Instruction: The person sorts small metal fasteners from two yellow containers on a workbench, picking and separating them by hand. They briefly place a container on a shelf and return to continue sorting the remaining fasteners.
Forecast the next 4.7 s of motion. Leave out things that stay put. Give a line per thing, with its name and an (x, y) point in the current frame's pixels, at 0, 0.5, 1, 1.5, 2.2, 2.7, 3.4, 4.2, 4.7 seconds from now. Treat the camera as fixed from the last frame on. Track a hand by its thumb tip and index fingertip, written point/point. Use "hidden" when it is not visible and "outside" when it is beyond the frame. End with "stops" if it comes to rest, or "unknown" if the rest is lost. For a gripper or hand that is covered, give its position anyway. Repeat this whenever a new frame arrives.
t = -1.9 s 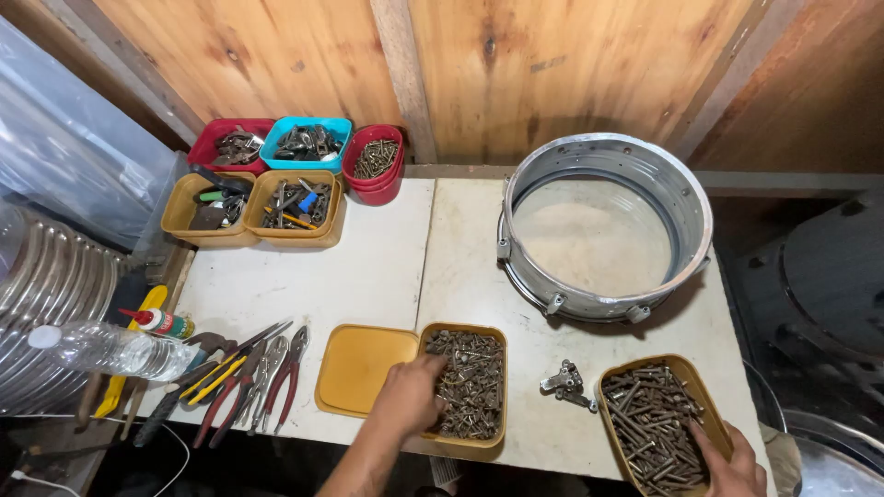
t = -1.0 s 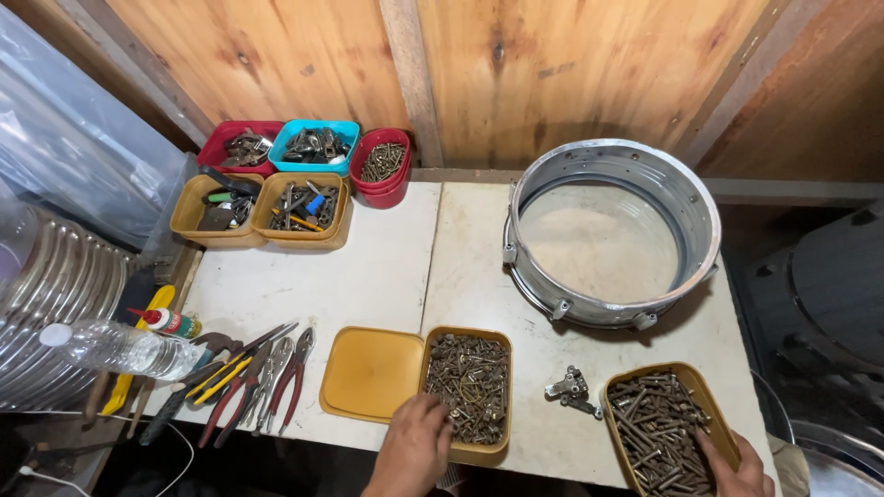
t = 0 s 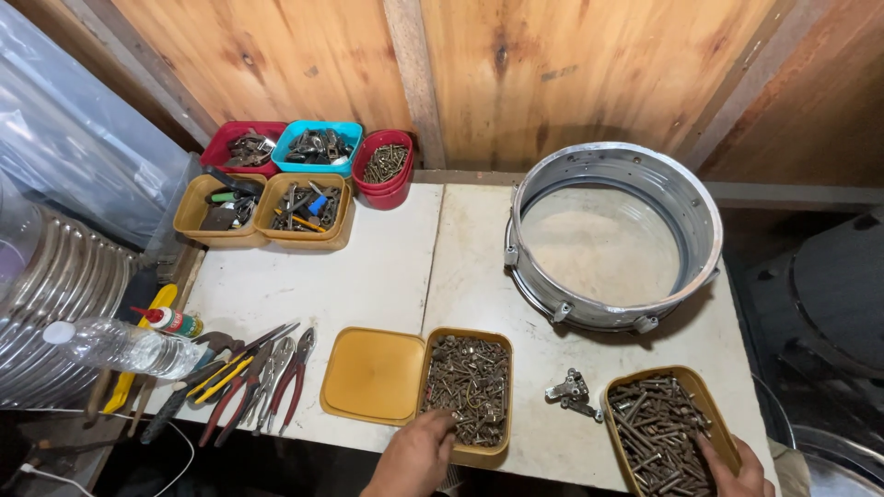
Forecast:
left hand: (453, 439)/(455, 419) (411, 397)/(418, 384) (425, 398)/(428, 388) (451, 405)/(454, 389) (461, 416)/(461, 385) (467, 405)/(461, 381) (481, 445)/(477, 418) (458, 377)/(443, 379) (437, 370)/(440, 357)
right hand: (695, 447)/(723, 429) (712, 470)/(701, 434) (714, 467)/(701, 435) (706, 466)/(706, 435) (703, 476)/(700, 435) (702, 443)/(726, 436) (698, 436)/(723, 439) (714, 469)/(702, 434) (703, 439)/(734, 436)

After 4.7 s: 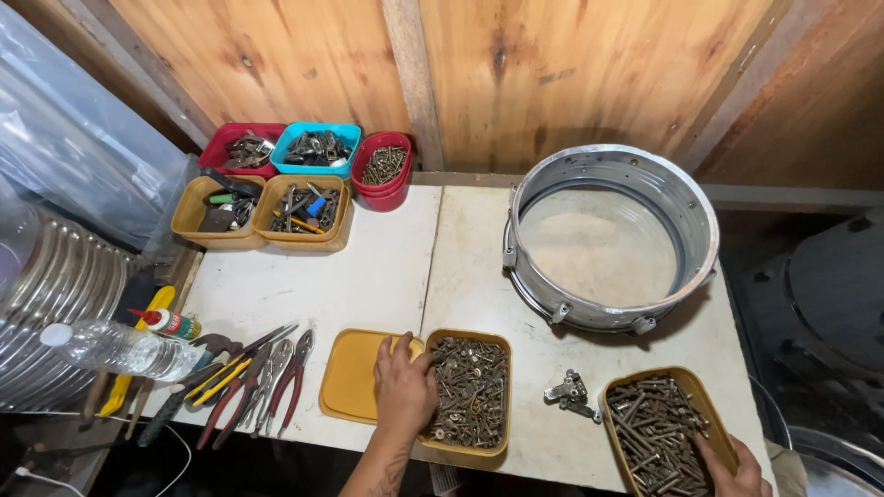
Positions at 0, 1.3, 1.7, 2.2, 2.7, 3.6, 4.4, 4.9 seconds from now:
metal snare strainer mechanism: (566, 389) (557, 389) (586, 370) (601, 394) (589, 413) (590, 433) stops
small flat metal plate with holes: hidden hidden (491, 400) (541, 401) (542, 422) (584, 447) stops
left hand: (434, 371)/(437, 358) (447, 390)/(449, 388) (477, 403)/(469, 409) (525, 409)/(522, 393) (527, 434)/(525, 416) (579, 463)/(572, 451) stops
right hand: (699, 439)/(730, 435) (586, 390)/(561, 376) (604, 387)/(574, 375) (629, 414)/(586, 393) (578, 425)/(606, 402) (581, 458)/(608, 430) (582, 463)/(608, 420) (584, 464)/(609, 430)

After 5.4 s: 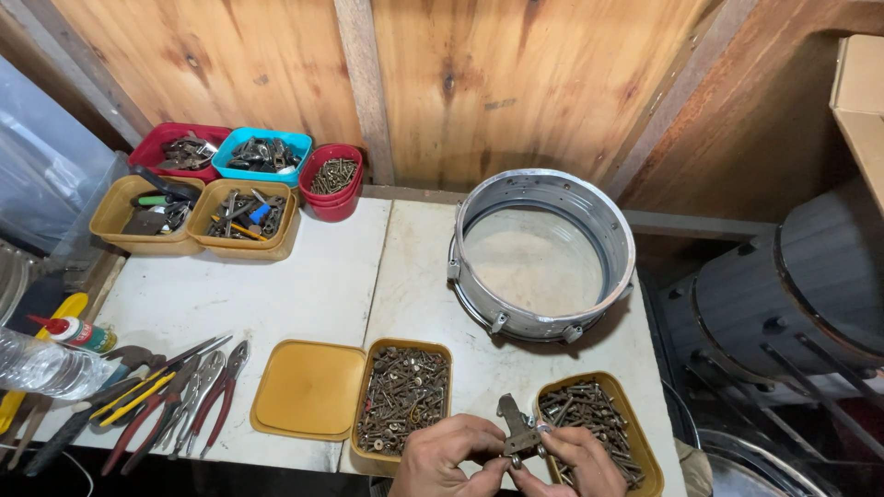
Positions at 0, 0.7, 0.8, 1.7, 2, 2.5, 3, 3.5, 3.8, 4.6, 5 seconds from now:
metal snare strainer mechanism: (519, 431) (520, 431) (520, 431) (522, 416) (529, 417) (600, 375) (569, 420) (554, 450) (552, 468) stops
small flat metal plate with holes: (517, 445) (517, 445) (517, 445) (473, 402) (471, 402) (457, 395) (464, 402) (492, 426) (540, 471) (547, 471) (546, 467)
left hand: (509, 460)/(502, 449) (508, 459)/(504, 449) (509, 460)/(503, 448) (460, 417)/(454, 405) (457, 417)/(452, 406) (446, 414)/(440, 406) (451, 418)/(447, 411) (477, 436)/(478, 423) (521, 475)/(526, 466) (530, 490)/(533, 483) (537, 493)/(533, 479)
right hand: (518, 471)/(539, 428) (517, 466)/(538, 426) (521, 474)/(538, 424) (532, 435)/(537, 414) (560, 420)/(525, 417) (625, 386)/(614, 384) (596, 422)/(570, 390) (573, 427)/(537, 417) (574, 438)/(532, 439) (568, 467)/(528, 441) (572, 461)/(526, 441)

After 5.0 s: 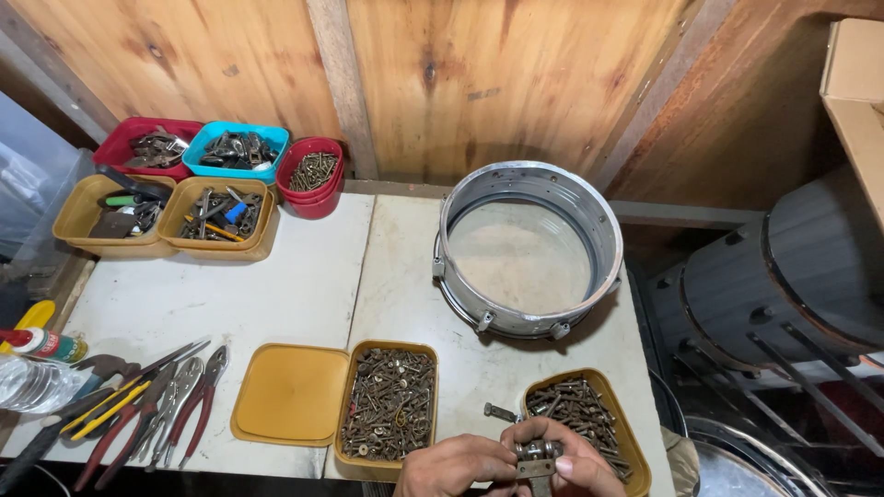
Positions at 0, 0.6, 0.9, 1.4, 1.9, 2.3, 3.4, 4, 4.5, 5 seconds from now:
right hand: (561, 458)/(514, 438) (563, 453)/(512, 439) (556, 462)/(516, 435) (566, 442)/(517, 431) (565, 441)/(517, 432) (566, 436)/(516, 429) (567, 440)/(520, 430) (567, 443)/(520, 430) (567, 447)/(519, 434) (563, 464)/(517, 440)

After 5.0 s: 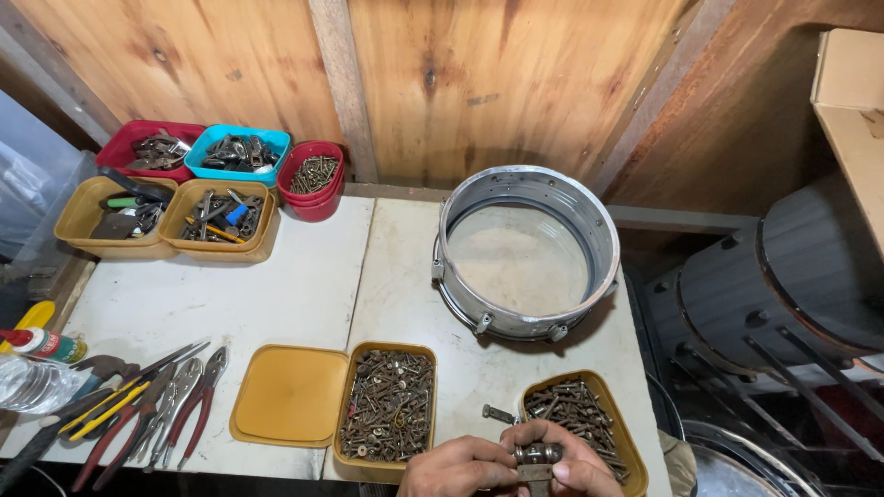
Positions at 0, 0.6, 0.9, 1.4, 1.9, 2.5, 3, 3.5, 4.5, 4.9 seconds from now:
metal snare strainer mechanism: (537, 463) (531, 466) (528, 469) (532, 476) (530, 476) (537, 465) (536, 467) (499, 452) (493, 379) (493, 379)
small flat metal plate with holes: (533, 472) (517, 456) (515, 459) (521, 472) (520, 467) (454, 422) (467, 418) (478, 415) stops
left hand: (517, 492)/(520, 487) (499, 460)/(497, 446) (495, 461)/(498, 456) (498, 466)/(504, 464) (496, 461)/(500, 462) (447, 434)/(442, 423) (479, 457)/(480, 456) (502, 466)/(491, 442) (473, 390)/(474, 371) (390, 417)/(380, 394)
right hand: (560, 463)/(515, 440) (553, 471)/(512, 429) (548, 472)/(511, 432) (549, 484)/(523, 448) (548, 481)/(522, 447) (533, 467)/(526, 440) (529, 475)/(529, 446) (508, 477)/(507, 433) (616, 467)/(611, 449) (546, 444)/(549, 398)

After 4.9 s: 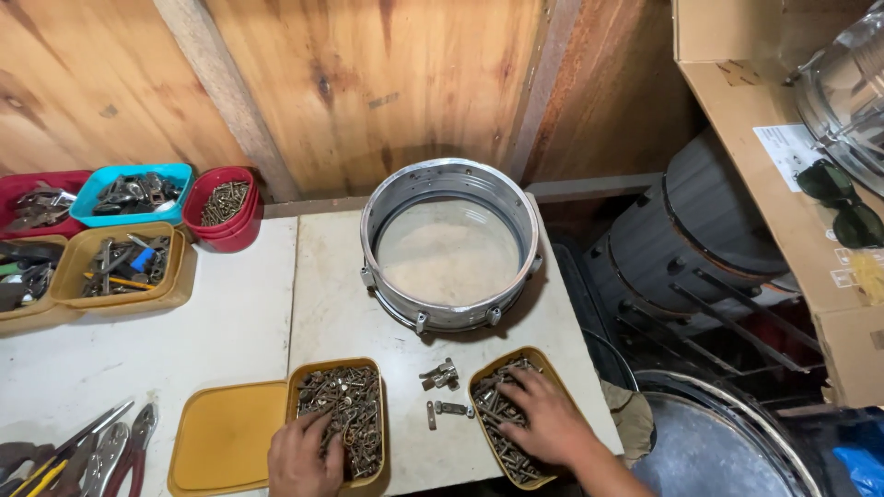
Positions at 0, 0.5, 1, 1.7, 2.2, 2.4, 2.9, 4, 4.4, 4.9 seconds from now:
right hand: (499, 427)/(497, 382) (533, 460)/(529, 424) (564, 388)/(567, 355) (562, 411)/(554, 403) (578, 416)/(568, 403) (517, 443)/(523, 398) (518, 447)/(521, 423) (497, 440)/(483, 416) (507, 454)/(501, 416) (513, 438)/(528, 421)

